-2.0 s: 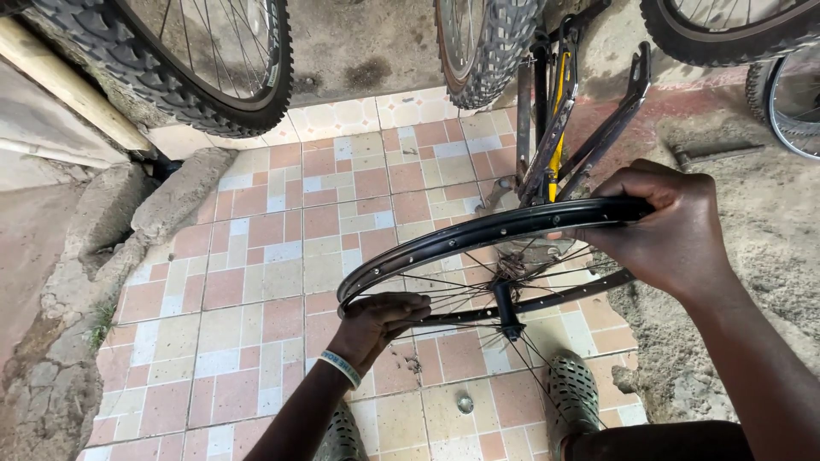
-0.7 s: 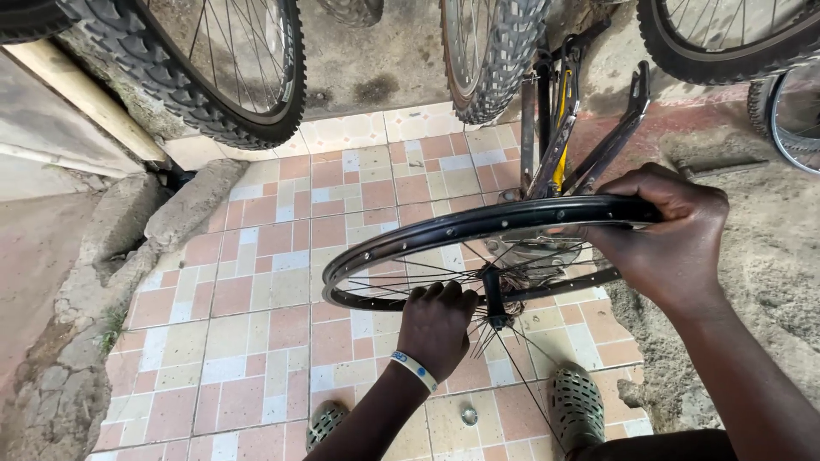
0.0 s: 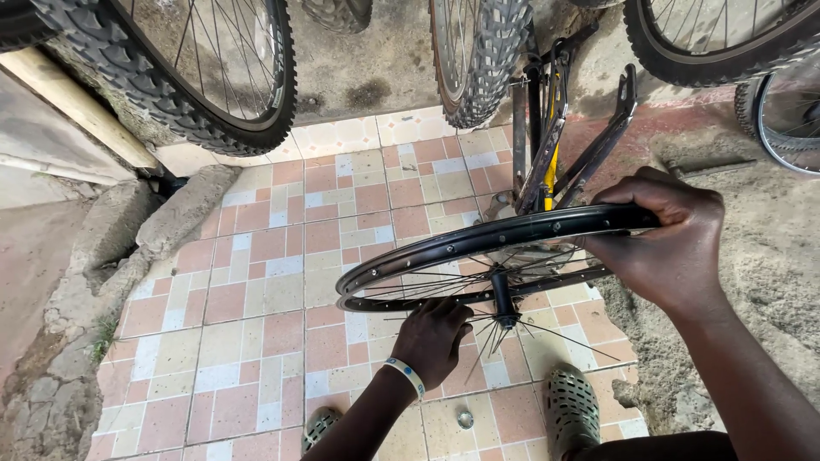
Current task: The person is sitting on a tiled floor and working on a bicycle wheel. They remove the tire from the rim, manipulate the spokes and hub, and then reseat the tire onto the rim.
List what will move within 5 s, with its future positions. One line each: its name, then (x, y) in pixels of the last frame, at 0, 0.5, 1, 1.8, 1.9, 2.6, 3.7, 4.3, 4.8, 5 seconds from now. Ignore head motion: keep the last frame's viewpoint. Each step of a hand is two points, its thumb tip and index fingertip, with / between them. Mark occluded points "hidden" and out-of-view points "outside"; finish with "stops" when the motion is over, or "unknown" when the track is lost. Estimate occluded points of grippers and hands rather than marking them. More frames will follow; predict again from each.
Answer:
black tireless bicycle wheel with loose spokes: (497, 262) (484, 270) (460, 275) (442, 248) (437, 247) (391, 249) (453, 231) (453, 240) (443, 254) (434, 300)
left hand: (464, 329)/(468, 323) (470, 325)/(483, 302) (360, 275)/(359, 273) (293, 227)/(295, 239) (291, 227)/(294, 238) (306, 232)/(307, 243) (290, 221)/(300, 229) (293, 211)/(228, 203) (263, 206)/(253, 217) (308, 221)/(306, 257)
right hand: (564, 218)/(593, 211) (536, 241)/(568, 216) (532, 230)/(556, 193) (473, 317)/(465, 303) (481, 307)/(467, 304) (521, 249)/(521, 236) (476, 308)/(472, 299) (455, 318)/(457, 308) (452, 330)/(457, 320) (439, 343)/(448, 338)

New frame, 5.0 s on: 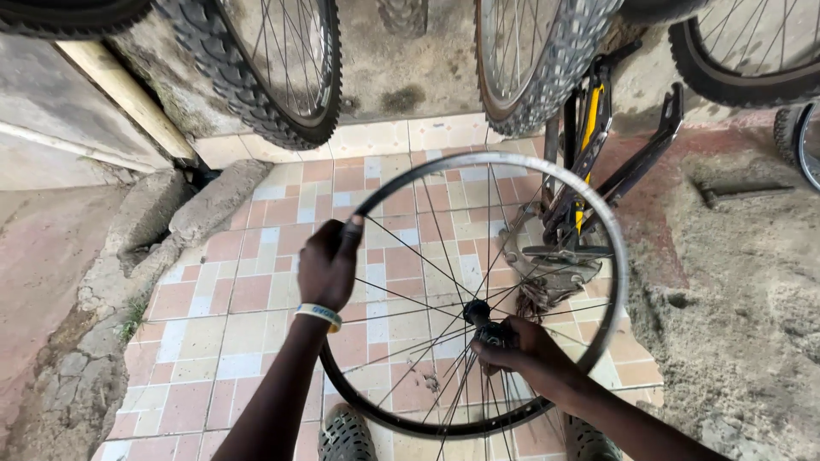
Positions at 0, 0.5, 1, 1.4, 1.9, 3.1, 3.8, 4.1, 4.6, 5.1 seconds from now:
black tireless bicycle wheel with loose spokes: (474, 302) (471, 348) (478, 342) (469, 341) (475, 351) (483, 364) (478, 372) (476, 373) (477, 375) (481, 378)
left hand: (358, 215)/(351, 251) (424, 271)/(406, 295) (429, 263)/(418, 271) (468, 245)/(441, 261) (469, 264)/(440, 274) (459, 278)/(432, 288) (442, 286)/(420, 298) (447, 282)/(425, 297) stops
right hand: (476, 346)/(482, 342) (476, 352)/(484, 359) (483, 346)/(488, 372) (476, 354)/(477, 359) (476, 367)/(482, 376) (485, 381)/(491, 384) (479, 390)/(488, 394) (478, 385)/(487, 389) (478, 389)/(487, 393) (485, 395)/(494, 402)

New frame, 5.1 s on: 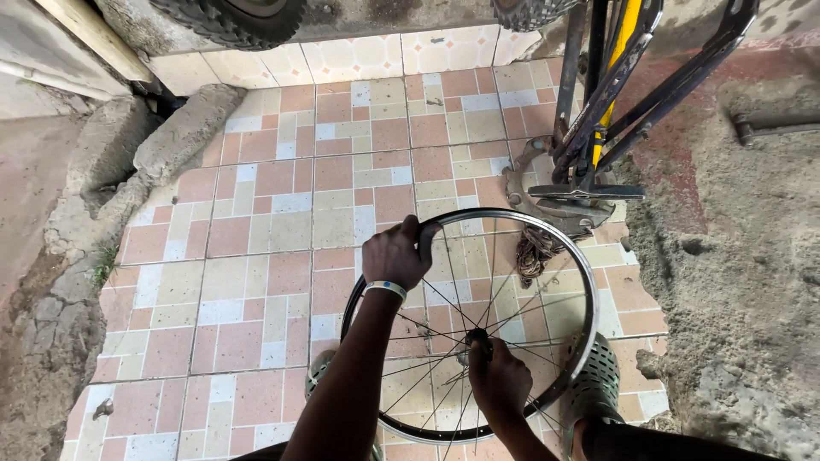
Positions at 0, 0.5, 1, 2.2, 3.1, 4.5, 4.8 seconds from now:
black tireless bicycle wheel with loose spokes: (473, 329) (459, 301) (461, 276) (477, 272) (430, 243) (477, 292) (442, 261)
left hand: (434, 226)/(414, 235) (359, 216)/(354, 241) (342, 198)/(343, 224) (454, 264)/(450, 279) (407, 236)/(410, 253) (459, 278)/(450, 303) (424, 254)/(428, 270)
right hand: (477, 345)/(486, 351) (455, 332)/(465, 300) (456, 314)/(478, 287) (464, 350)/(491, 312) (578, 273)/(568, 262) (559, 209)/(561, 220) (513, 257)/(506, 257)

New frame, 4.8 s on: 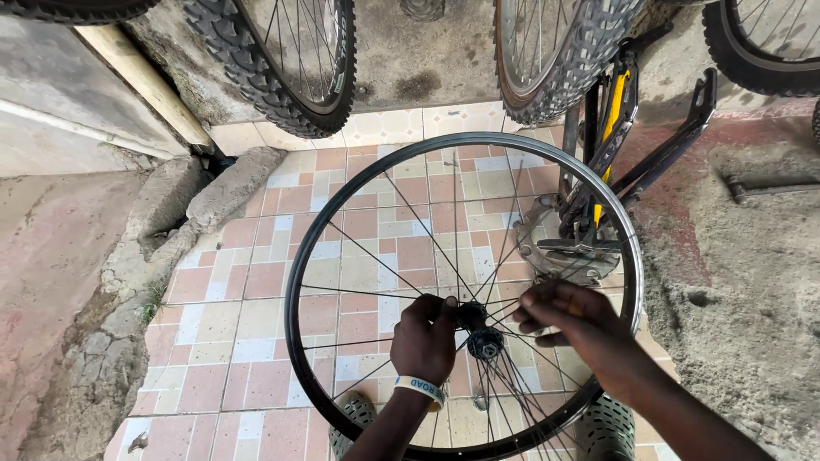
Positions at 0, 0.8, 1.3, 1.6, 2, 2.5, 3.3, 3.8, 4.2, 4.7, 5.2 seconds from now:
black tireless bicycle wheel with loose spokes: (466, 305) (488, 325) (487, 331) (494, 326) (497, 333) (484, 321) (496, 326) (519, 302) (488, 290) (508, 310) (506, 327)
left hand: (451, 299)/(453, 313) (478, 303)/(456, 313) (491, 336)/(482, 338) (486, 334)/(484, 341) (460, 325)/(470, 334) (455, 319)/(467, 328) (472, 319)/(483, 329) (474, 307)/(476, 318) (480, 314)/(480, 315) (479, 312)/(491, 324) (470, 312)/(480, 327)
right hand: (526, 302)/(520, 302) (502, 322)/(493, 331) (502, 321)/(500, 327) (491, 324)/(485, 322) (497, 338)/(486, 313) (492, 356)/(484, 350) (519, 345)/(527, 341) (527, 331)/(536, 322) (525, 326)/(532, 317) (533, 333)/(540, 322) (530, 345)/(527, 322)

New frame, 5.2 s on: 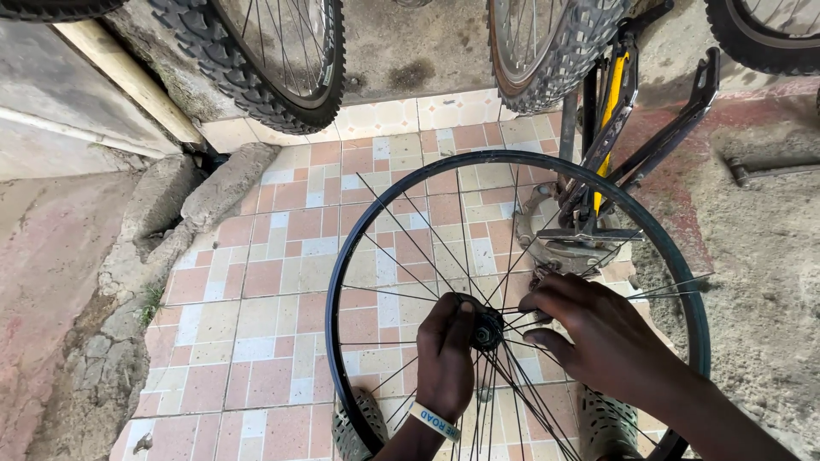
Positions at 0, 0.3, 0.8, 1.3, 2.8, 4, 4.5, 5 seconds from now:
black tireless bicycle wheel with loose spokes: (506, 320) (494, 317) (492, 317) (495, 320) (529, 328) (532, 302) (503, 293) (525, 309)
left hand: (469, 305)/(480, 321) (465, 307)/(478, 320) (464, 308)/(483, 319) (467, 309)/(486, 321) (481, 312)/(499, 332) (456, 290)/(456, 310) (477, 305)/(492, 308) (492, 323)/(508, 321)
right hand: (531, 337)/(528, 313) (541, 330)/(523, 311) (542, 323)/(535, 316) (539, 326)/(539, 312) (548, 314)/(535, 237) (522, 301)/(538, 308) (525, 349)/(501, 312) (530, 359)/(534, 355)

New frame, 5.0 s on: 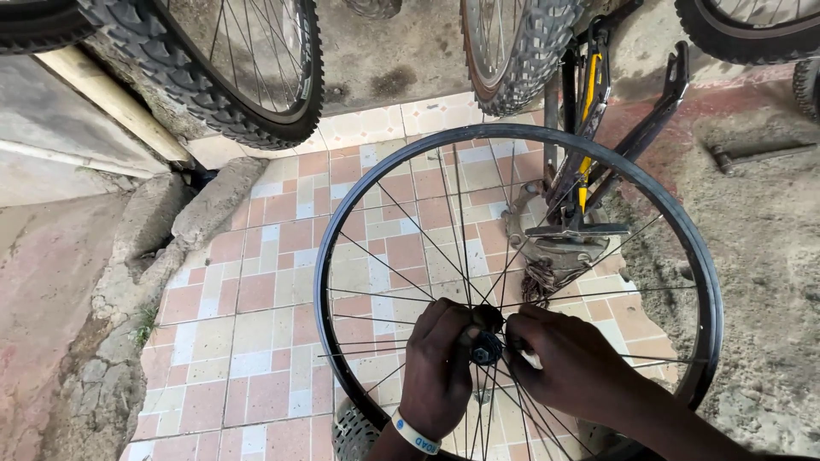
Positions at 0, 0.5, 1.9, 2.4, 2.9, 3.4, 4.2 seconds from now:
black tireless bicycle wheel with loose spokes: (506, 310) (503, 325) (491, 328) (532, 326) (491, 288) (493, 295) (522, 275)
left hand: (471, 326)/(488, 323) (472, 321)/(473, 327) (500, 347)/(485, 332) (469, 351)/(451, 329) (436, 301)/(415, 308) (494, 376)/(474, 364) (430, 389)/(387, 360)
right hand: (516, 359)/(519, 354) (526, 353)/(541, 337) (496, 325)/(504, 357) (504, 305)/(514, 322) (503, 309)/(519, 324) (474, 352)/(487, 356) (501, 313)/(516, 321)

